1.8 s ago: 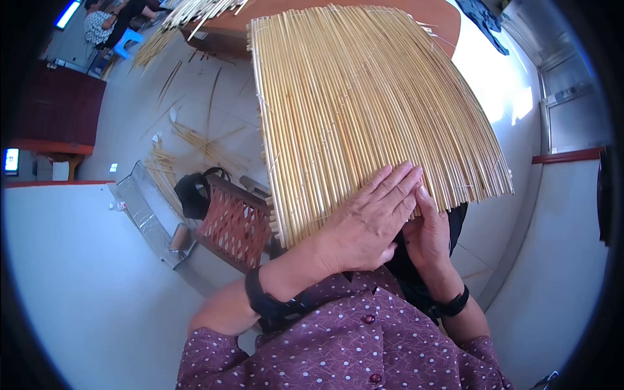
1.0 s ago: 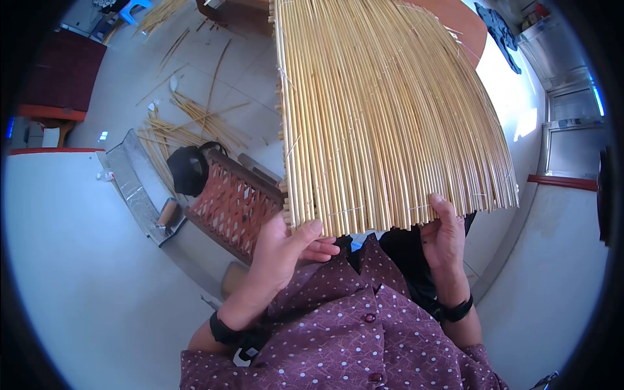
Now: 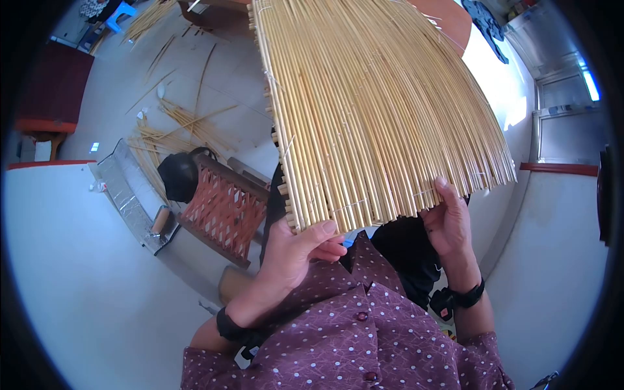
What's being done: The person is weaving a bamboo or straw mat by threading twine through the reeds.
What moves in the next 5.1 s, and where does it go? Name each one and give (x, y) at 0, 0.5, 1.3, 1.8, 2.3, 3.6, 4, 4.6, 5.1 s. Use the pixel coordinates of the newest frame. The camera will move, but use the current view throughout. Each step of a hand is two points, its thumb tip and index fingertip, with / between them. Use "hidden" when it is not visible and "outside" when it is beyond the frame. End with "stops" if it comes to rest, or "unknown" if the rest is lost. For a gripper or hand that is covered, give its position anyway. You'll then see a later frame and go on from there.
woven reed mat: (375, 97) (389, 98) (380, 93) (380, 88) (385, 85) (391, 103) (393, 104) stops
left hand: (330, 225)/(332, 219) (348, 222)/(351, 219) (342, 220)/(348, 216) (348, 222)/(349, 218) (375, 226)/(377, 219) (369, 199)/(364, 201) stops
right hand: (439, 180)/(429, 178) (369, 228)/(354, 233) (359, 221)/(351, 223) (372, 217)/(365, 212) (374, 221)/(368, 213) (372, 231)/(371, 218) (387, 221)/(369, 220) (380, 232)/(368, 222) (385, 224)/(370, 221)

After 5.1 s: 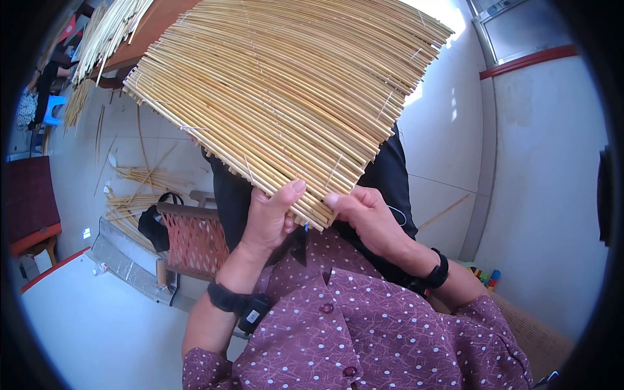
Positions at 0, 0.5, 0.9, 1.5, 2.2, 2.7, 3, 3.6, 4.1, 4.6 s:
left hand: (301, 182)/(304, 183) (299, 180)/(302, 176) (298, 174)/(299, 154) (293, 174)/(294, 156) (294, 175)/(293, 156) (293, 175)/(291, 154) (294, 177)/(293, 157) (294, 178)/(292, 157) stops
right hand: (329, 199)/(317, 200) (317, 223)/(306, 209) (325, 214)/(315, 205) (321, 202)/(313, 195) (332, 188)/(318, 190) (342, 175)/(320, 191) (349, 167)/(326, 178) (340, 177)/(320, 186) (318, 221)/(315, 223) (335, 191)/(315, 218)

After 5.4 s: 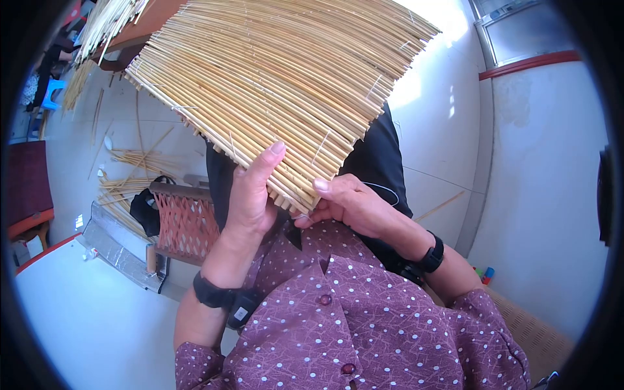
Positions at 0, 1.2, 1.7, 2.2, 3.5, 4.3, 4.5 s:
woven reed mat: (275, 66) (283, 58) (283, 69) (297, 65) (333, 71) (324, 67) (318, 68)
white twine: (390, 191) hidden (314, 211) (348, 208) (388, 210) (391, 202) (381, 197)
left hand: (279, 147)/(288, 137) (282, 218)/(267, 200) (273, 212)/(267, 179) (324, 151)/(334, 144) (366, 167)/(370, 168) (341, 168)/(347, 172) (335, 171)/(340, 172)
right hand: (315, 180)/(292, 198) (321, 202)/(317, 205) (330, 206)/(323, 206) (377, 198)/(369, 200) (394, 205)/(383, 209) (416, 193)/(414, 182) (414, 178)/(414, 175)

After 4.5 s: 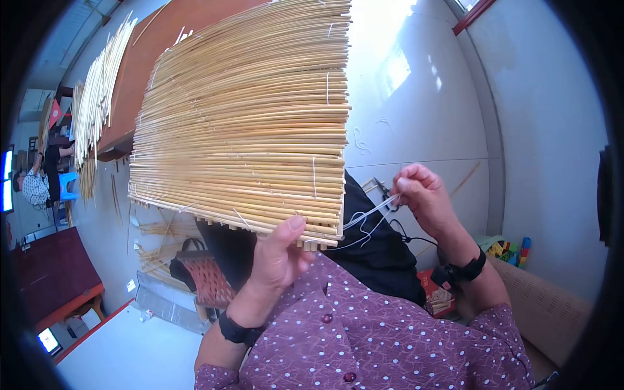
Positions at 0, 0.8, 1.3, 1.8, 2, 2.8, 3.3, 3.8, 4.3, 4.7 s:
woven reed mat: (244, 120) (233, 123) (232, 126) (235, 129) (235, 130) (235, 131) (228, 120) hidden (49, 93) (223, 156)
white twine: (369, 214) (346, 232) (348, 230) (349, 232) (350, 234) (347, 221) (343, 207) (323, 240) (304, 291) (266, 348)
metal sewing needle: hidden (338, 203) (347, 199) (348, 198) (349, 199) (360, 206) hidden hidden hidden hidden
left hand: (295, 215)/(310, 208) (284, 218)/(302, 217) (267, 220)/(269, 190) (268, 213)/(285, 196) (271, 213)/(287, 197) (281, 227)/(289, 209) (257, 201)/(265, 175) unknown
right hand: (401, 181)/(400, 178) (343, 213)/(341, 217) (353, 204)/(353, 207) (354, 200)/(350, 205) (355, 202)/(351, 205) (361, 213)/(359, 211) (363, 203)/(359, 206) (339, 227)/(337, 230) (331, 294)/(331, 293) (276, 356)/(278, 347)

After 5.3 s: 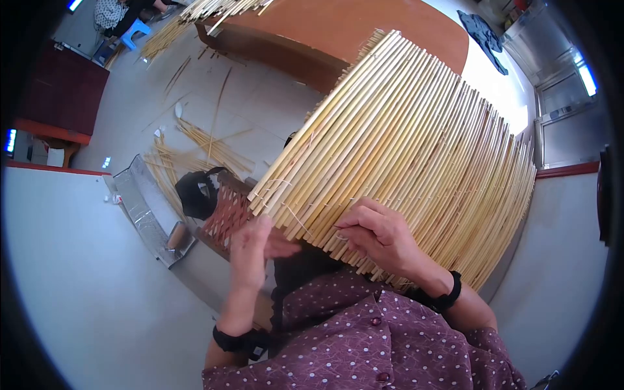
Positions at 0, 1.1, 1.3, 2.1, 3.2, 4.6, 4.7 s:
woven reed mat: (409, 166) (398, 166) (397, 166) (419, 181) (419, 181) (402, 171) (403, 174)
white twine: (351, 255) (356, 257) (358, 255) (377, 242) (418, 199) (395, 187) (399, 189)
metal sewing needle: hidden hidden hidden (447, 185) (382, 277) (373, 314) hidden
left hand: (268, 218)/(286, 218) (266, 206)/(274, 192) (266, 207)/(275, 192) (294, 295)/(304, 303) (368, 278)/(373, 275) (276, 207)/(277, 202) (275, 208)/(279, 205)
right hand: (346, 233)/(342, 227) (311, 211)/(303, 203) (298, 226)/(292, 221) (476, 172)/(466, 169) (381, 300)/(365, 267) (398, 313)/(400, 307) (375, 274)/(376, 269)

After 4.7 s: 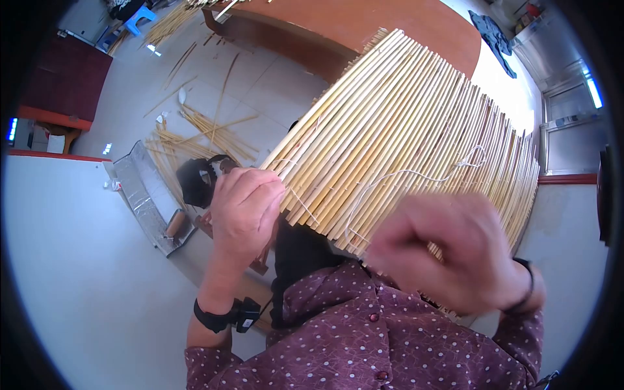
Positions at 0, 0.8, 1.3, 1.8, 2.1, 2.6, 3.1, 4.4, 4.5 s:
woven reed mat: (408, 164) (413, 161) (414, 165) (443, 164) (443, 164) (443, 164) (443, 164) (410, 147) (410, 148)
white twine: (405, 173) (416, 176) (422, 178) (448, 183) (455, 181) (441, 178) (440, 178) (415, 166) (415, 168)
metal sewing needle: hidden hidden hidden (355, 106) hidden hidden hidden (284, 167) (285, 168)
left hand: (275, 193)/(279, 189) (274, 188)/(274, 180) (279, 187)/(284, 174) (369, 269)/(384, 247) (413, 286)/(415, 255) (426, 287)/(420, 265) (372, 275)/(371, 243) (278, 175)/(278, 172) (281, 174)/(279, 172)
right hand: (376, 262)/(378, 256) (294, 186)/(294, 182) (299, 183)/(301, 183) (360, 119)/(360, 125) (372, 108)/(369, 118) (303, 179)/(305, 170) (313, 156)/(314, 152) (299, 174)/(295, 167) (301, 174)/(294, 168)

